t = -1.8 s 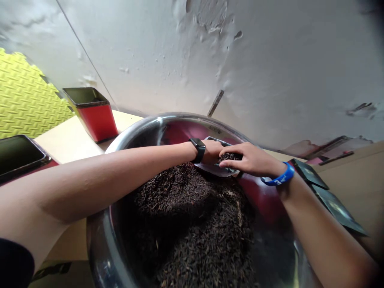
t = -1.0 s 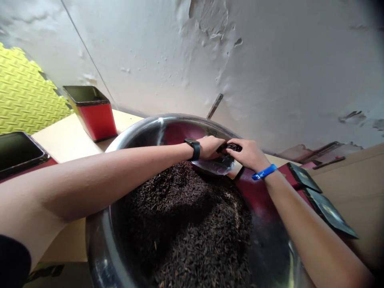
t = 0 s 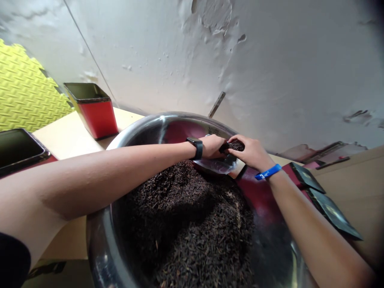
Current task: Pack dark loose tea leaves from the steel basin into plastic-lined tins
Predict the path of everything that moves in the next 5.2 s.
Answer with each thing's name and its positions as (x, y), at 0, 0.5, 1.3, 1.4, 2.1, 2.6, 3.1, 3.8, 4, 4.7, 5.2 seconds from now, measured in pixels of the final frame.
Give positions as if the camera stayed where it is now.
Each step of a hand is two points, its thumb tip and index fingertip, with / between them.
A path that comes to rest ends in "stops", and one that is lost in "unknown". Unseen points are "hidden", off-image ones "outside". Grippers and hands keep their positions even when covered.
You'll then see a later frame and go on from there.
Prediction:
left hand: (227, 156)/(224, 149) (226, 155)/(224, 148) (224, 152)/(224, 154) (223, 153)/(222, 154) (223, 152)/(222, 154) (223, 154)/(222, 155) (223, 154)/(222, 156) (223, 154)/(222, 156) (223, 154)/(221, 156) (217, 153)/(223, 157) (220, 152)/(223, 156)
right hand: (229, 150)/(229, 144) (227, 150)/(227, 141) (225, 150)/(221, 151) (216, 170)/(208, 166) (189, 200)/(188, 169) (187, 198)/(187, 173) (188, 201)/(186, 193) (187, 196)/(183, 191) (188, 195)/(186, 191) (185, 194)/(185, 193) (192, 221)/(181, 204)

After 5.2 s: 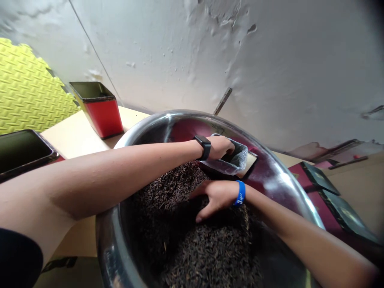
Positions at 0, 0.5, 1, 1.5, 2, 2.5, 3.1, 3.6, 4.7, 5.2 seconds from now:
plastic-lined tin: (230, 158) (228, 160) (226, 161) (226, 162) (225, 162) (223, 158) (228, 160) (227, 153) (227, 155) (229, 165)
handful of dark tea leaves: (198, 204) (243, 146) (239, 146) (238, 145) hidden hidden hidden hidden hidden hidden
handful of dark tea leaves: hidden hidden hidden hidden hidden hidden hidden hidden (251, 213) (254, 163)
right hand: (201, 223)/(188, 205) (231, 153)/(230, 149) (233, 149)/(234, 144) (233, 150)/(235, 133) (236, 147)/(233, 131) (236, 145)/(236, 132) (240, 141)/(231, 137) (241, 141)/(233, 140) (240, 144)/(233, 142) (241, 153)/(234, 150)

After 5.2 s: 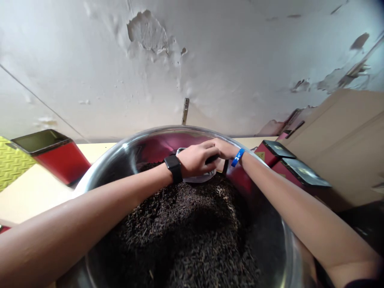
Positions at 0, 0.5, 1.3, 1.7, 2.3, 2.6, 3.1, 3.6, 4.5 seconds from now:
handful of dark tea leaves: (211, 160) (205, 161) (204, 162) (204, 162) (203, 162) (203, 162) hidden hidden hidden
left hand: (219, 162)/(220, 159) (208, 163)/(207, 158) (208, 164)/(206, 161) (208, 164)/(205, 162) (205, 162)/(209, 158) (205, 161)/(209, 159) (205, 160)/(209, 158) (207, 161)/(205, 160) (206, 160)/(206, 158)
right hand: (205, 154)/(199, 153) (202, 148)/(194, 150) stops

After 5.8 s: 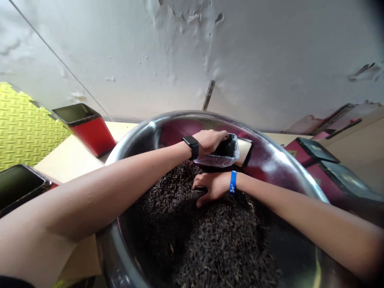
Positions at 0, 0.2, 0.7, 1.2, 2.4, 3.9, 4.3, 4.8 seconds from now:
handful of dark tea leaves: hidden hidden (202, 196) (223, 144) (217, 146) hidden hidden hidden
left hand: (225, 141)/(227, 139) (223, 139)/(228, 138) (220, 130)/(216, 137) (220, 131)/(217, 141) stops
right hand: (201, 209)/(193, 189) (206, 218)/(194, 195) (199, 211)/(197, 203) (213, 148)/(213, 148) (212, 149)/(213, 146) (204, 154)/(206, 161) (191, 191)/(183, 185) (193, 208)/(184, 184)

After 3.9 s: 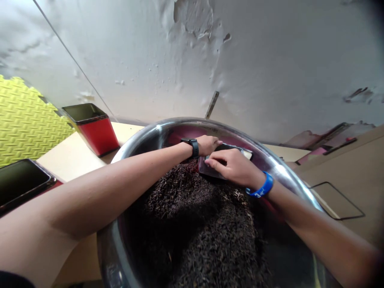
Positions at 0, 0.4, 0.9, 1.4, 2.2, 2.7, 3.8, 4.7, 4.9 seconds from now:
handful of dark tea leaves: hidden hidden hidden hidden (212, 173) (226, 152) (224, 154) stops
right hand: (208, 162)/(209, 168) (193, 198)/(184, 191) (193, 215)/(185, 190) (210, 247)/(186, 218) (207, 189)/(200, 181) (221, 157)/(217, 147) (221, 159)/(217, 148) stops

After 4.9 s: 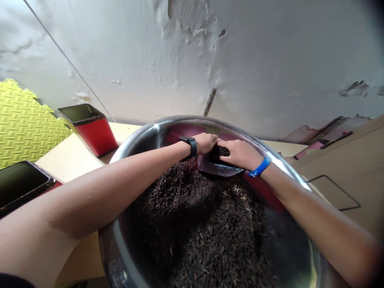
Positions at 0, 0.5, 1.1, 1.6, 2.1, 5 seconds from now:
plastic-lined tin: (221, 162) (221, 163) (221, 163) (226, 156) (222, 158) hidden
right hand: (219, 156)/(216, 147) (217, 159)/(215, 155) (215, 158)/(215, 155) (198, 169)/(194, 168) (159, 193)/(157, 167) (209, 154)/(209, 149)

